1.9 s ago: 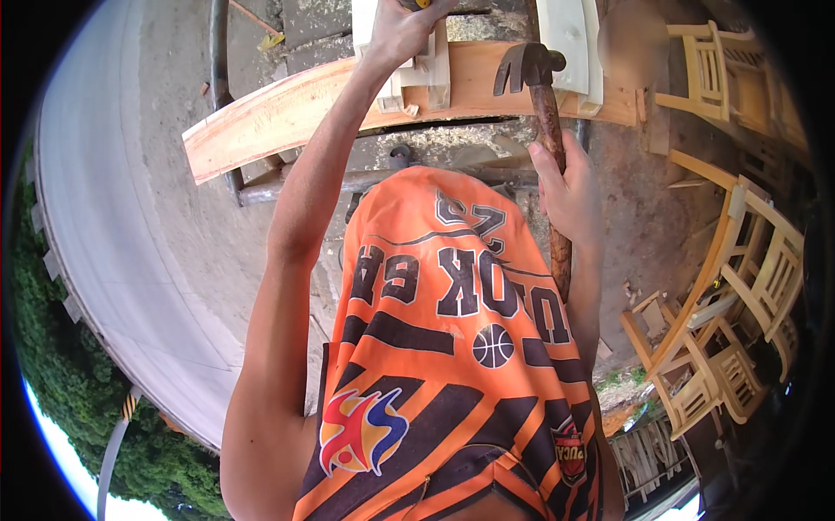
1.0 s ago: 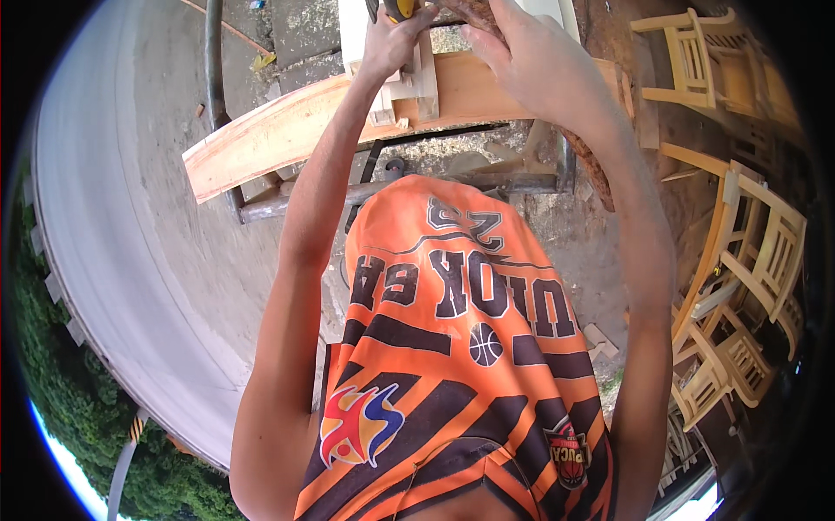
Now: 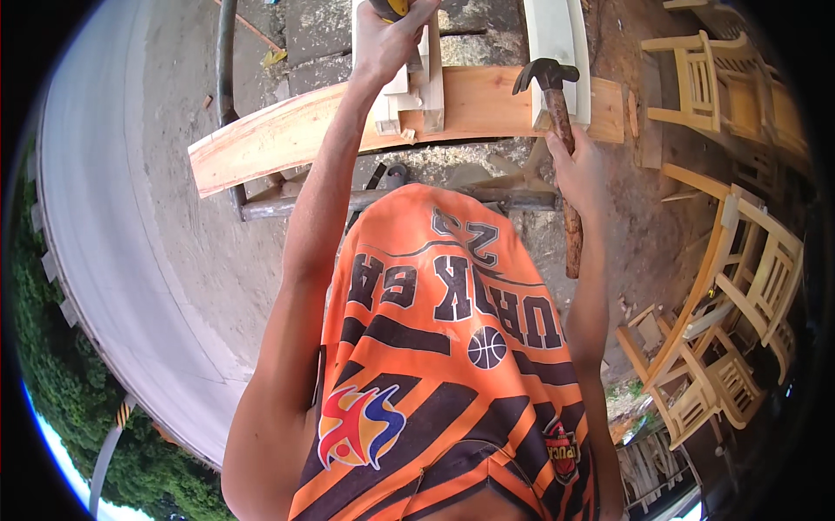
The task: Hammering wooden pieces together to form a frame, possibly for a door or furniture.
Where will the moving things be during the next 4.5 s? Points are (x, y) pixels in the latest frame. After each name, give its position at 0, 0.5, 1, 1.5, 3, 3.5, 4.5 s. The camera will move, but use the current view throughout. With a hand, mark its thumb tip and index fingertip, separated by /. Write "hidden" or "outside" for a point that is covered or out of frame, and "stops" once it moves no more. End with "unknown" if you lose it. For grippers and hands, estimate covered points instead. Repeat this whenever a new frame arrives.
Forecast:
claw hammer with wooden handle: (562, 134) (584, 122) (629, 151) hidden hidden hidden (609, 103)
yellow and black chisel: (399, 18) (385, 71) (376, 102) (337, 194) outside (268, 144) outside
short pale notched timber: (398, 52) (393, 3) outside outside outside outside outside
left hand: (425, 1)/(411, 20) (422, 75)/(372, 55) (396, 115)/(361, 107) (358, 198)/(327, 192) outside (285, 135)/(284, 136) outside/(443, 1)
right hand: (552, 133)/(561, 137) (557, 112)/(574, 115) (546, 90)/(566, 80) outside outside outside (540, 125)/(567, 121)

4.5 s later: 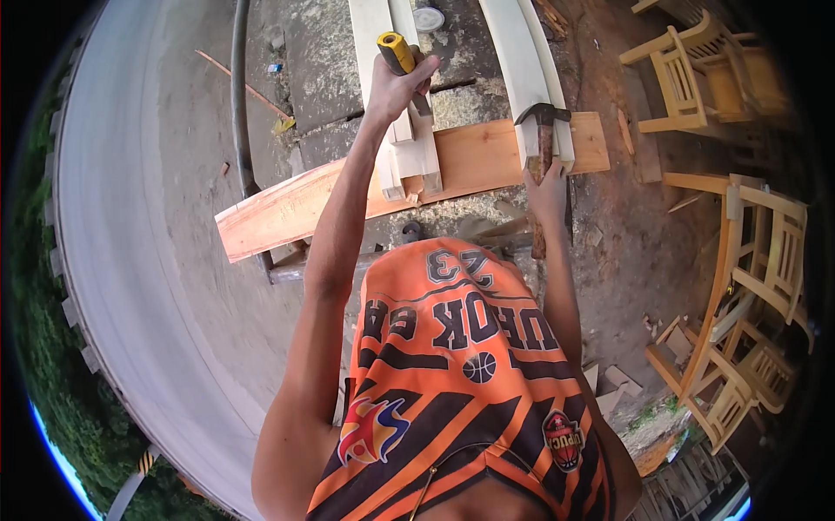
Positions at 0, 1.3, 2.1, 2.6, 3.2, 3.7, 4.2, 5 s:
claw hammer with wooden handle: (544, 159) (480, 53) (465, 73) (442, 67) (517, 216) (512, 245) (516, 327) (515, 217)
yellow and black chisel: (403, 65) (416, 56) (415, 60) (417, 64) (424, 164) (378, 137) (372, 130) (402, 66)
left hand: (438, 58)/(420, 77) (436, 61)/(427, 72) (447, 65)/(439, 75) (443, 59)/(437, 68) (433, 165)/(410, 118) (408, 126)/(376, 124) (397, 117)/(375, 124) (435, 73)/(423, 80)
right hand: (528, 170)/(552, 161) (490, 56)/(516, 50) (472, 54)/(492, 42) (464, 77)/(489, 77) (521, 203)/(525, 210) (509, 190)/(502, 208) (493, 143)/(484, 158) (537, 179)/(528, 198)

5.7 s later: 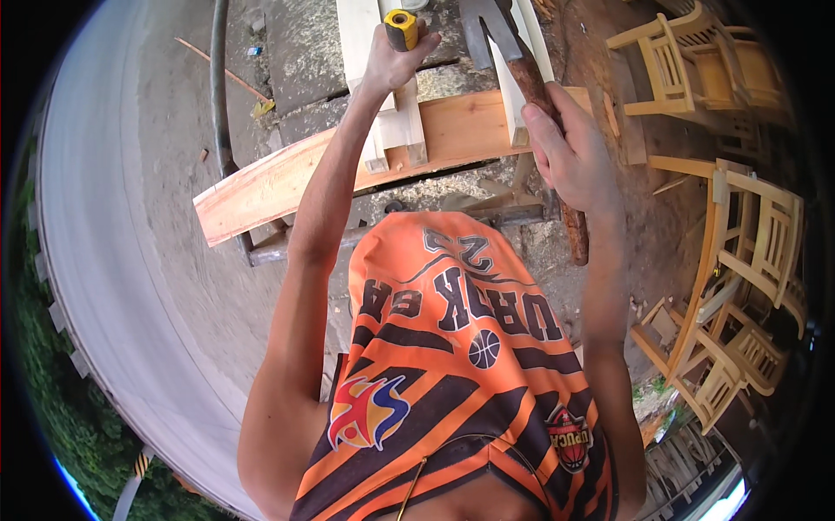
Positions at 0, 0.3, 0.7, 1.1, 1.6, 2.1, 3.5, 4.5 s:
claw hammer with wooden handle: (538, 104) (510, 44) outside outside outside (513, 17) (544, 186) (527, 162)
yellow and black chisel: (402, 36) (408, 42) (400, 31) (405, 41) (398, 24) (417, 24) (365, 108) (353, 31)
short pale notched timber: (367, 26) (367, 26) (367, 26) (367, 26) (367, 26) (367, 26) (378, 14) (374, 42)
left hand: (439, 39)/(422, 48) (440, 48)/(430, 48) (414, 43)/(403, 48) (434, 40)/(418, 49) (429, 31)/(417, 45) (448, 40)/(436, 46) (394, 102)/(358, 101) (381, 22)/(372, 29)
right hand: (527, 107)/(531, 122) (478, 54)/(502, 42) outside outside outside outside (532, 182)/(537, 194) (517, 171)/(526, 179)

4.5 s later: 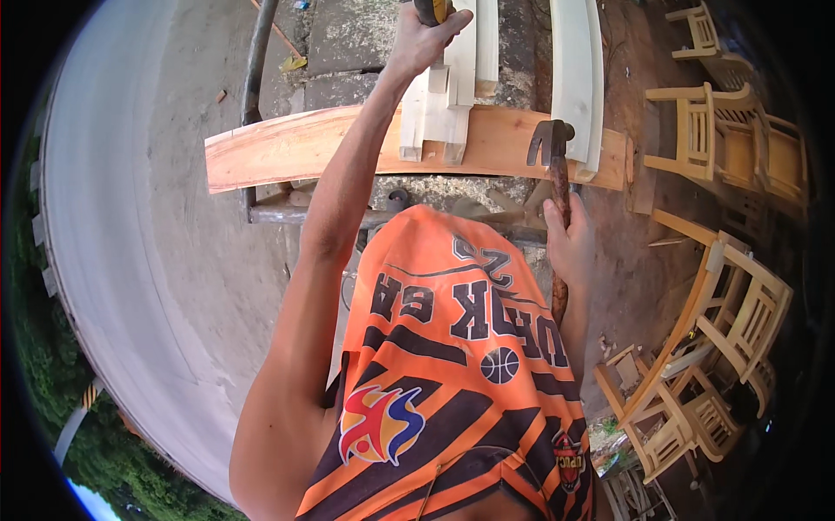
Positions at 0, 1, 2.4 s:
claw hammer with wooden handle: (560, 195) (579, 131) (713, 99)
yellow and black chisel: (432, 16) (455, 20) (473, 17)
left hand: (463, 16)/(451, 20) (480, 26)/(469, 20) (499, 35)/(487, 40)
right hand: (550, 201)/(553, 210) (568, 147)/(581, 144) unknown

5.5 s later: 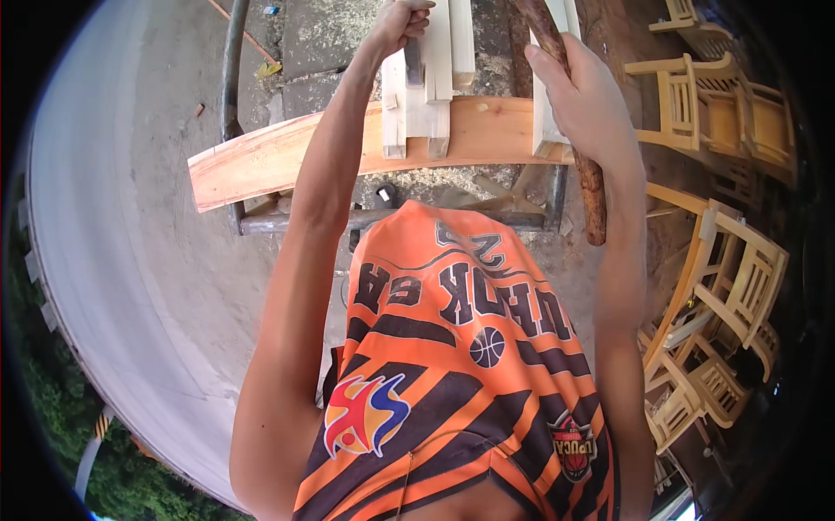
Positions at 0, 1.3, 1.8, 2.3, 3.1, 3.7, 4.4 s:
claw hammer with wooden handle: (558, 65) (541, 249) (586, 303) (620, 325) (692, 285) (690, 275) hidden
yellow and black chisel: (411, 33) (530, 185) (587, 291) (626, 317) (699, 273) (693, 266) hidden
left hand: (450, 18)/(441, 25) (534, 178)/(548, 189) (580, 290)/(583, 282) (608, 295)/(607, 294) (615, 258)/(612, 255) (607, 312)/(601, 311) (589, 278)/(582, 276)
right hand: (548, 65)/(566, 83) (533, 261)/(549, 253) (577, 304)/(583, 303) (618, 328)/(614, 327) (691, 276)/(692, 276) (687, 273)/(691, 276) (630, 232)/(627, 226)

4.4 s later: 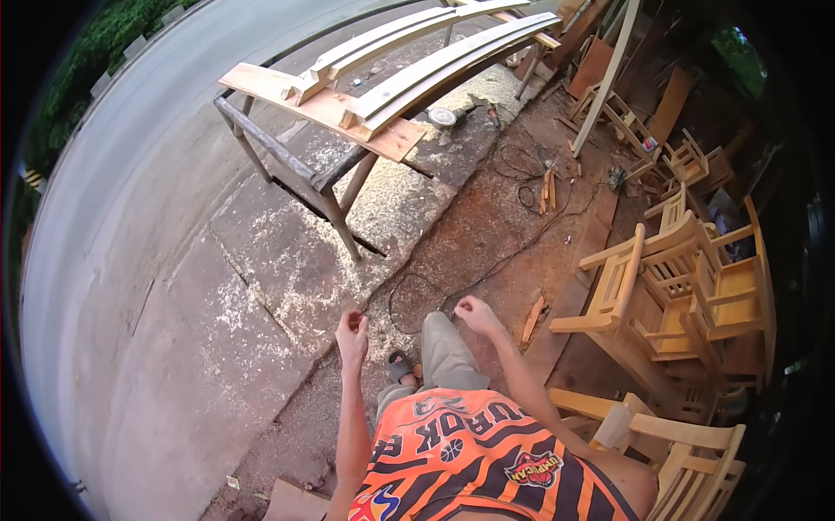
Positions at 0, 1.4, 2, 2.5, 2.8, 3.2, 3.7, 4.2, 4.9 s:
long pale rebated timber: (450, 60) (450, 60) (442, 74) (414, 82) (404, 87) (402, 72) (401, 67) (406, 73) (401, 35)
left hand: (367, 316)/(361, 312) (340, 145)/(333, 143) (358, 150)/(355, 158) (291, 211)/(288, 233) (298, 201)/(306, 227) (302, 211)/(318, 232) (288, 218)/(297, 239) (299, 218)/(308, 241) (274, 160)/(275, 163)
right hand: (460, 308)/(462, 307) (421, 136)/(416, 148) (407, 136)/(414, 157) (320, 210)/(332, 231) (306, 212)/(312, 237) (284, 201)/(303, 206) (278, 196)/(301, 198) (271, 188)/(292, 188) (289, 160)/(311, 151)

